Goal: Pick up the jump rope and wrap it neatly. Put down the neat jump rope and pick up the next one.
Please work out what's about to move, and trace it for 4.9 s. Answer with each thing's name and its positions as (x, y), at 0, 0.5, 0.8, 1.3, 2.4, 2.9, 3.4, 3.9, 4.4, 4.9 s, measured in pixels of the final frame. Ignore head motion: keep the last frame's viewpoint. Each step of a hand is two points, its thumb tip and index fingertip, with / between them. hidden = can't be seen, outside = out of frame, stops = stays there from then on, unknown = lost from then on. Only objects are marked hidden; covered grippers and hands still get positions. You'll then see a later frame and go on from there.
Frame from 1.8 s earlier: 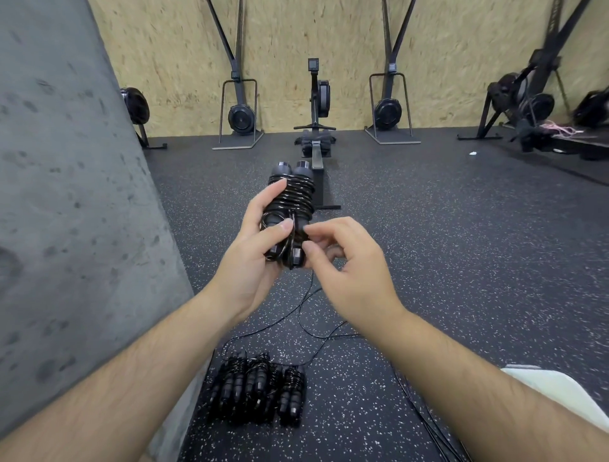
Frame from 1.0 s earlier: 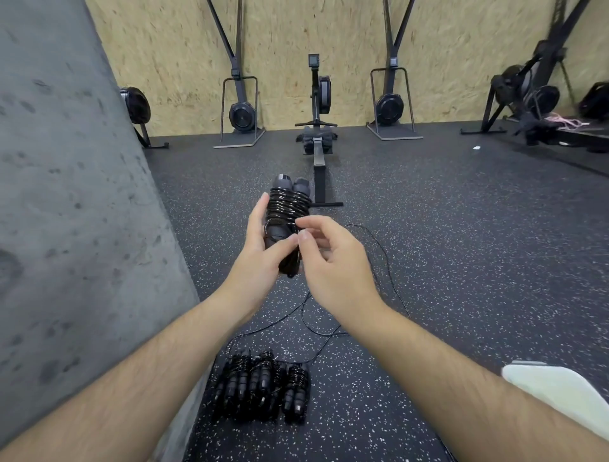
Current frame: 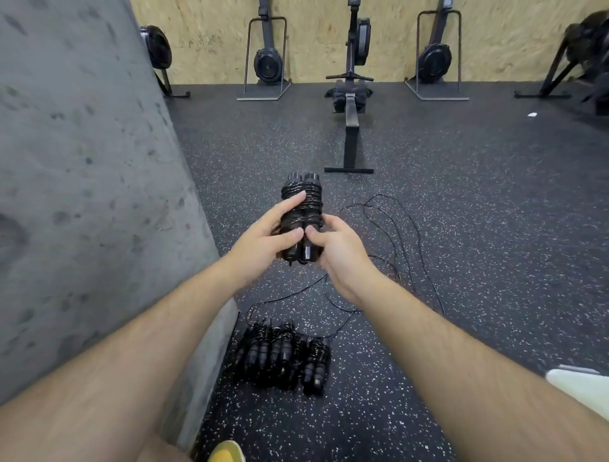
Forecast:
black jump rope with foam handles: (302, 217) (295, 235) (309, 271) (306, 338) (313, 353) stops
black jump rope with foam handles: (385, 248) (385, 248) (385, 248) (385, 248) (467, 371) (475, 363) (436, 350) (391, 358) (401, 373) (405, 370)
left hand: (300, 235)/(305, 197) (294, 256)/(299, 221) (312, 289)/(315, 260) (302, 353)/(307, 330) (430, 403)/(432, 395) (427, 402)/(422, 395) (385, 355)/(390, 364) (364, 378)/(373, 389) (379, 392)/(390, 399) (364, 351)/(371, 363)
right hand: (304, 233)/(306, 220) (296, 248)/(293, 236) (313, 276)/(316, 270) (311, 348)/(314, 339) (438, 398)/(435, 396) (445, 407)/(446, 402) (386, 390)/(384, 394) (380, 359)/(370, 364) (392, 372)/(385, 374) (372, 395)/(367, 402)

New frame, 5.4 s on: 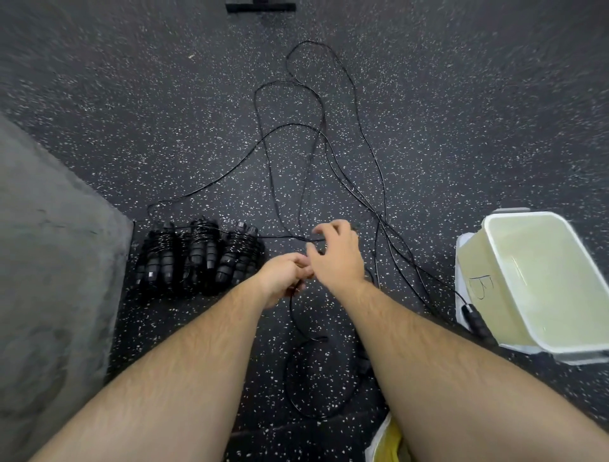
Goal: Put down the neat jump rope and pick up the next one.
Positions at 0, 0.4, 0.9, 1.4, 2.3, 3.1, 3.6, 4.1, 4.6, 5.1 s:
black jump rope with foam handles: (303, 262) (298, 267) (256, 245) (228, 225) (287, 217) (307, 30) (308, 68) (350, 34) (370, 90) (337, 119)
left hand: (303, 276)/(313, 269) (301, 283)/(301, 279) (257, 263)/(265, 262) (223, 248)/(220, 249) (274, 187)/(282, 203) outside outside/(329, 17) outside (385, 96)/(377, 96) outside
right hand: (309, 242)/(313, 233) (295, 259)/(305, 247) (240, 223)/(240, 220) (222, 228)/(217, 226) (289, 222)/(295, 228) (339, 4)/(330, 26) outside outside/(318, 53) outside (336, 151)/(334, 120)

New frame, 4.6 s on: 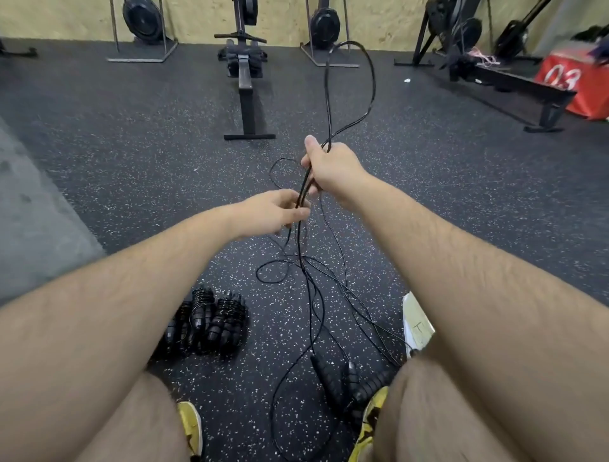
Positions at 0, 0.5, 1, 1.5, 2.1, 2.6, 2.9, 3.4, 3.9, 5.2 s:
black jump rope with foam handles: (303, 210) (289, 222) (294, 231) (320, 225) (305, 224) (296, 218) (294, 211) (285, 214) (284, 221) (277, 229)
left hand: (309, 212)/(309, 211) (281, 150)/(292, 166) (269, 140)/(283, 157) (291, 188)/(291, 190) (302, 157)/(314, 173) (307, 182)/(313, 194) (258, 129)/(287, 144) (277, 169)/(296, 183) (286, 152)/(292, 161) (272, 148)/(279, 152)
right hand: (308, 137)/(303, 166) (290, 236)/(290, 221) (300, 251)/(296, 242) (326, 190)/(325, 177) (305, 207)/(297, 193) (297, 135)/(289, 142) (284, 155)/(277, 151) (286, 147)/(284, 158) (286, 213)/(284, 210) (289, 178)/(283, 186)

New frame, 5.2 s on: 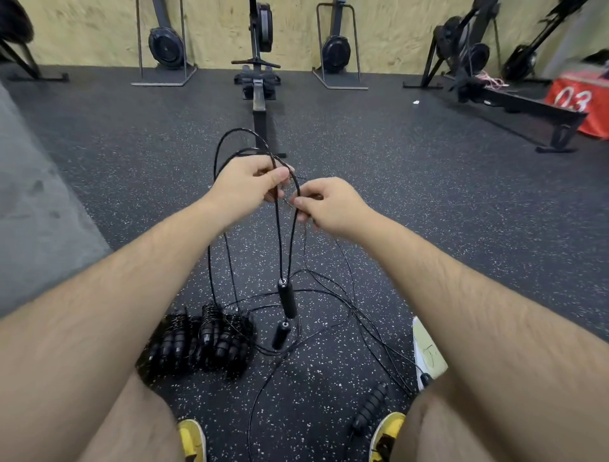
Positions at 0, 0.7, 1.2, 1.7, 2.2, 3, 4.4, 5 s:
black jump rope with foam handles: (287, 248) (288, 250) (281, 254) (274, 252) (293, 243) (279, 237) (293, 206) (289, 199)
left hand: (284, 171)/(291, 175) (283, 167)/(290, 175) (280, 198)/(284, 202) (278, 183)/(287, 183) (280, 215)/(274, 216) (296, 216)/(293, 213) (290, 187)/(259, 190) (277, 209)/(266, 190)
right hand: (300, 200)/(294, 207) (286, 218)/(288, 223) (296, 198)/(285, 194) (276, 203)/(283, 214) (290, 179)/(288, 188) (280, 186)/(289, 199) (311, 225)/(311, 201) (309, 211)/(306, 186)

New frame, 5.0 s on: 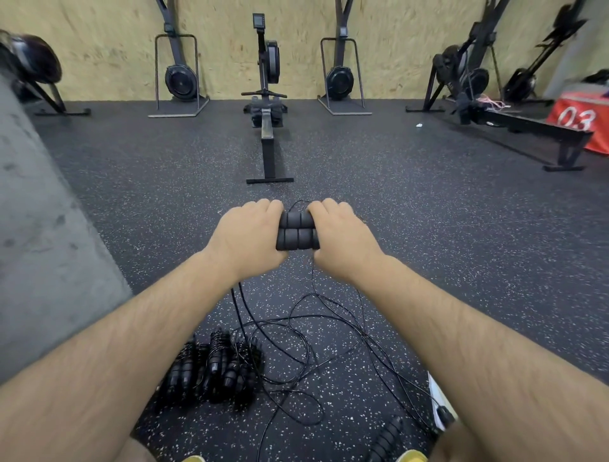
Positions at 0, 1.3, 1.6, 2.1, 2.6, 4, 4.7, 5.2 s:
black jump rope with foam handles: (297, 231) (268, 202) (255, 219) (272, 226) (279, 223) (275, 205) (231, 200) (241, 216)
left hand: (285, 241)/(274, 222) (255, 218)/(250, 195) (261, 245)/(241, 212) (272, 253)/(249, 219) (290, 248)/(264, 208) (288, 226)/(272, 193) (247, 217)/(214, 207) (252, 233)/(228, 212)
right hand: (316, 242)/(313, 217) (215, 257)/(216, 259) (279, 233)/(282, 249) (295, 224)/(308, 237) (302, 222)/(310, 222) (294, 223)/(285, 221) (263, 228)/(266, 245) (269, 208)/(281, 215)

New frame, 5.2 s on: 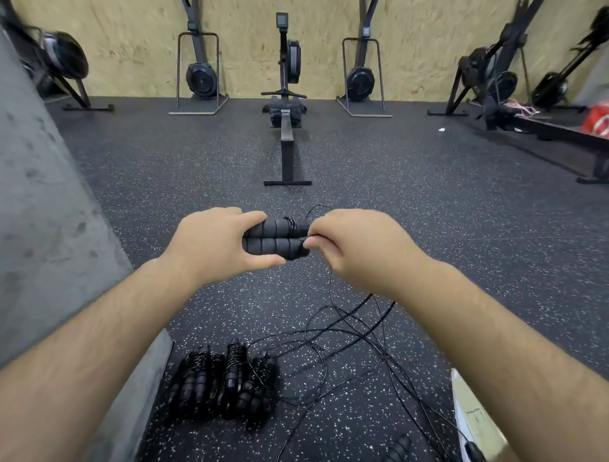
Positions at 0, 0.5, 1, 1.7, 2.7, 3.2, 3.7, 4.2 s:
black jump rope with foam handles: (274, 239) (300, 265) (286, 214) (284, 247) (311, 232) (277, 232) (285, 259) (310, 272)
left hand: (285, 259)/(257, 231) (309, 291)/(298, 247) (308, 236)/(276, 215) (297, 274)/(270, 238) (316, 260)/(311, 216) (277, 255)/(272, 219) (280, 278)/(280, 248) (309, 295)/(312, 257)
right hand: (307, 234)/(319, 241) (326, 225)/(321, 229) (306, 245)/(298, 260) (308, 242)/(325, 253) (327, 253)/(330, 267) (309, 256)/(320, 267) (306, 245)/(315, 239) (325, 242)/(321, 249)

